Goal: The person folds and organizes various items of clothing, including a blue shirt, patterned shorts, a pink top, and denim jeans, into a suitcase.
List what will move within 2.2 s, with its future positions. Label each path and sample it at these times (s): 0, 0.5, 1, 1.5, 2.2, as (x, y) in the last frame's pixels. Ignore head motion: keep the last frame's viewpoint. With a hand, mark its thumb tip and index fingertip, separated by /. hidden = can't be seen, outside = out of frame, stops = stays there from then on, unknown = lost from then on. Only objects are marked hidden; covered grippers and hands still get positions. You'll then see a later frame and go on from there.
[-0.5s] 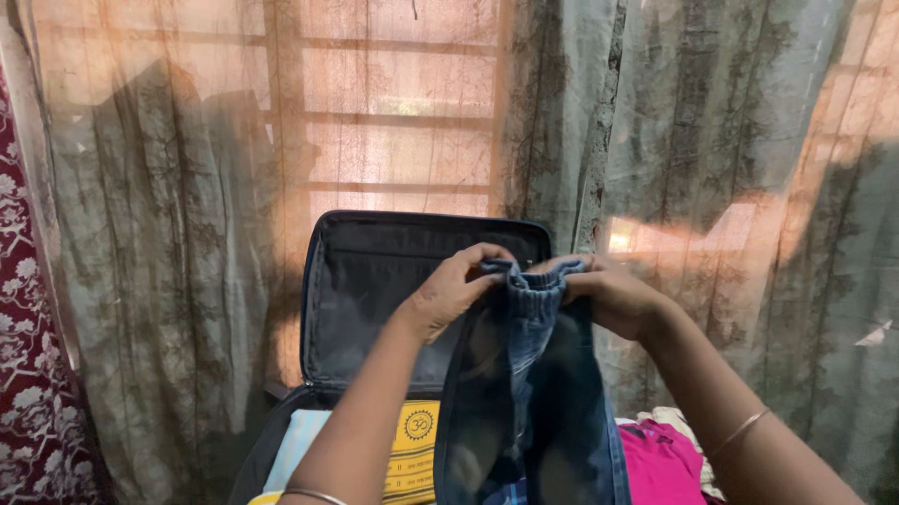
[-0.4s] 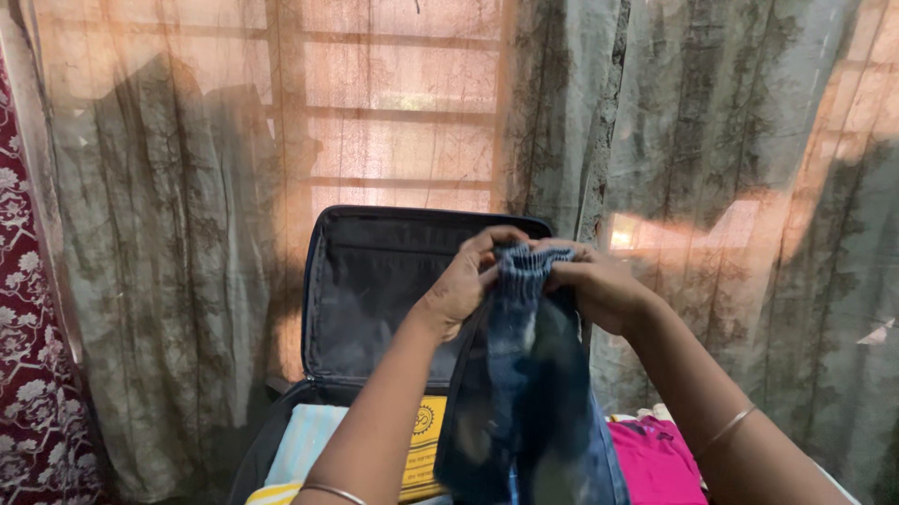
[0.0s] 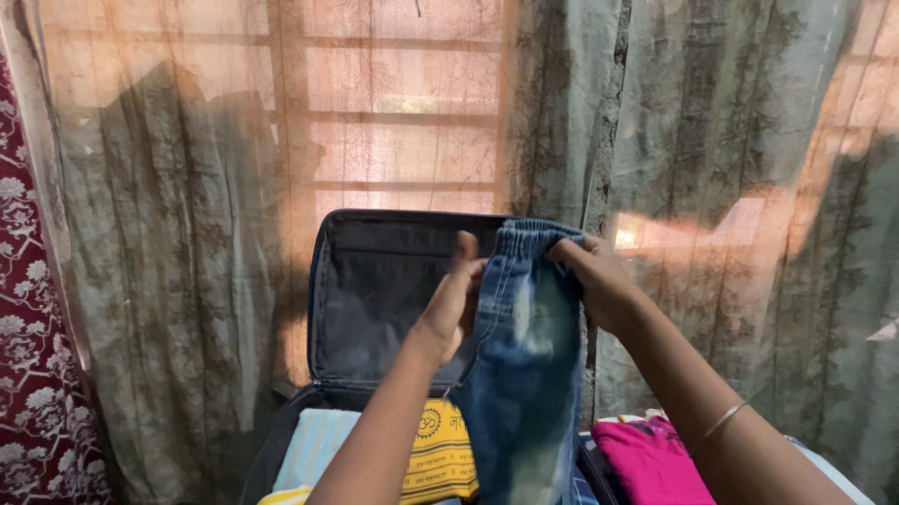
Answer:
blue denim jeans: (525, 372) (509, 387) (507, 372) (528, 362) (531, 343)
left hand: (470, 246)/(511, 275) (497, 285)/(488, 271) (476, 335)/(468, 297) (475, 280)/(481, 282) (502, 306)/(446, 301)
right hand: (549, 248)/(539, 247) (538, 290)/(559, 260) (534, 321)/(522, 291) (554, 263)/(548, 262) (542, 309)/(541, 319)

